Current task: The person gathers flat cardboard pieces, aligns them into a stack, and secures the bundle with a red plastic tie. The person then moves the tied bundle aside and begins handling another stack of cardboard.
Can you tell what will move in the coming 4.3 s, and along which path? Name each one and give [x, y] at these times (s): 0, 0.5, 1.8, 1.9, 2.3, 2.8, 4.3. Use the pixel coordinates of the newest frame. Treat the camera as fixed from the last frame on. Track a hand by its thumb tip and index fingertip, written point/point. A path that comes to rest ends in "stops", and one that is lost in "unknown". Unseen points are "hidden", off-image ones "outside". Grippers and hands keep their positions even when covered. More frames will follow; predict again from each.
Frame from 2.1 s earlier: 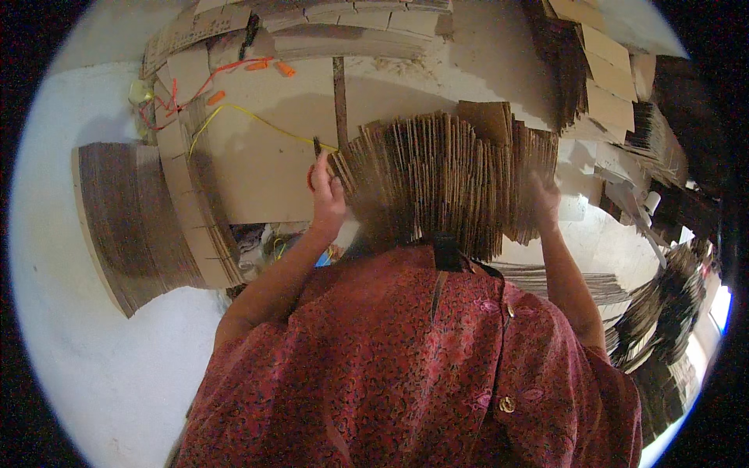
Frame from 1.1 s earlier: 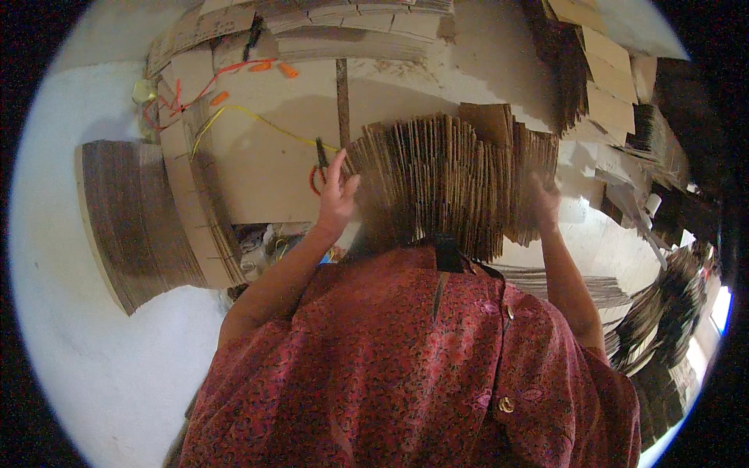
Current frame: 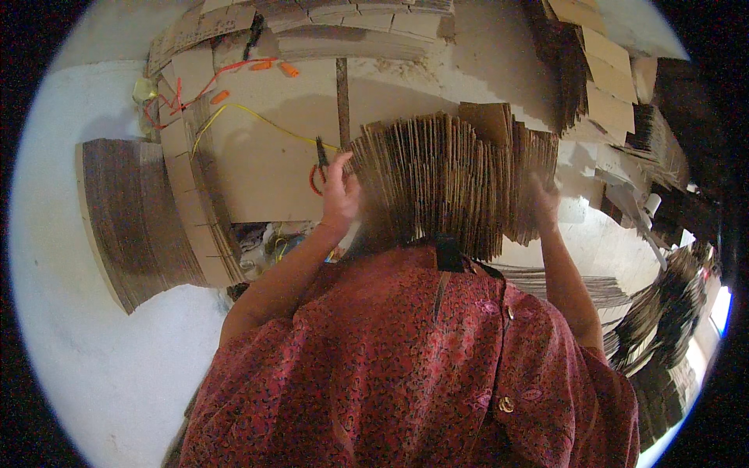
left hand: [351, 179]/[347, 154] [355, 178]/[354, 158] [359, 173]/[365, 146] [358, 173]/[366, 146] [358, 171]/[369, 144] [360, 172]/[361, 147] [375, 167]/[362, 150]

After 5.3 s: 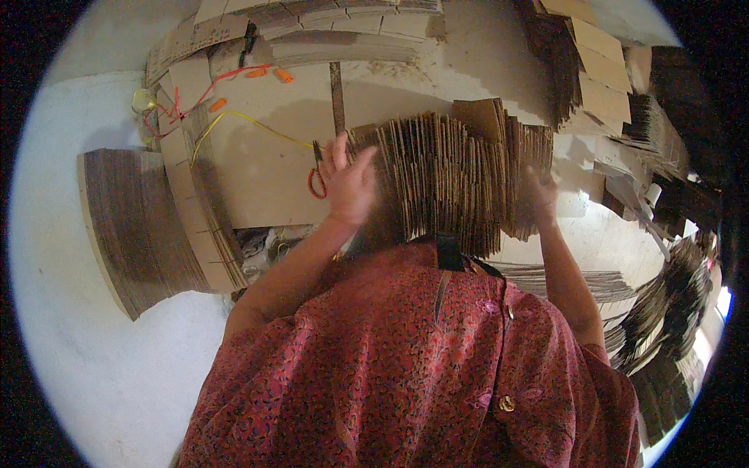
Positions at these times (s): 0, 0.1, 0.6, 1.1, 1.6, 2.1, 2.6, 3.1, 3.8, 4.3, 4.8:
left hand: [368, 170]/[372, 150] [369, 169]/[375, 151] [380, 166]/[372, 151] [375, 166]/[366, 146] [371, 166]/[378, 141] [391, 167]/[374, 147] [395, 168]/[374, 144] [388, 164]/[376, 144] [387, 165]/[379, 133] [388, 165]/[387, 136] [383, 165]/[383, 141]

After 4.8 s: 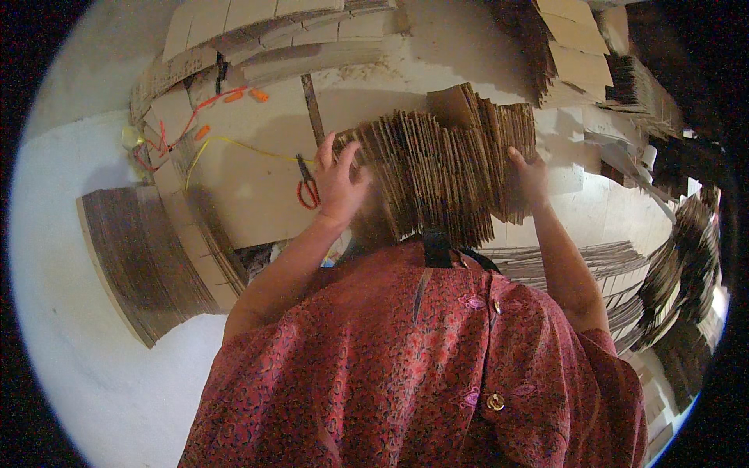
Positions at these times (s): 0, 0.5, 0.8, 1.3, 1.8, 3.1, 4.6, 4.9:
left hand: [361, 169]/[356, 146] [369, 165]/[354, 144] [368, 167]/[365, 142] [368, 166]/[367, 139] [378, 163]/[362, 137] [385, 163]/[365, 129] [395, 149]/[379, 132] [392, 149]/[381, 118]

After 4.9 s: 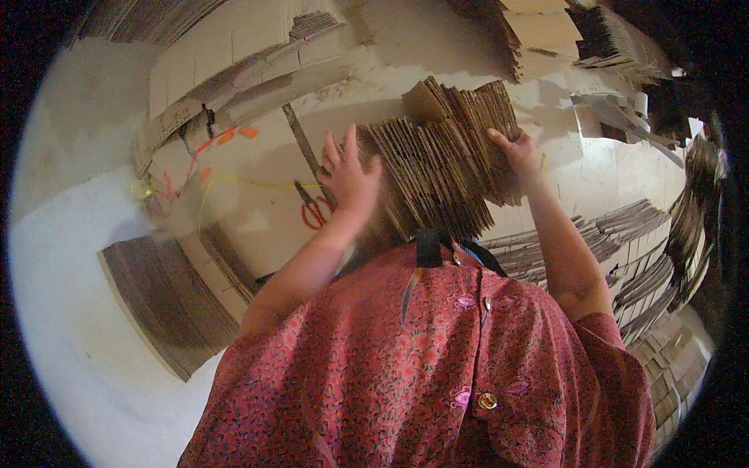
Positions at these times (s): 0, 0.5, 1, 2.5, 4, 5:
left hand: [375, 158]/[356, 131] [378, 160]/[366, 136] [381, 155]/[357, 131] [388, 153]/[353, 124] [360, 148]/[340, 143] [349, 168]/[355, 170]

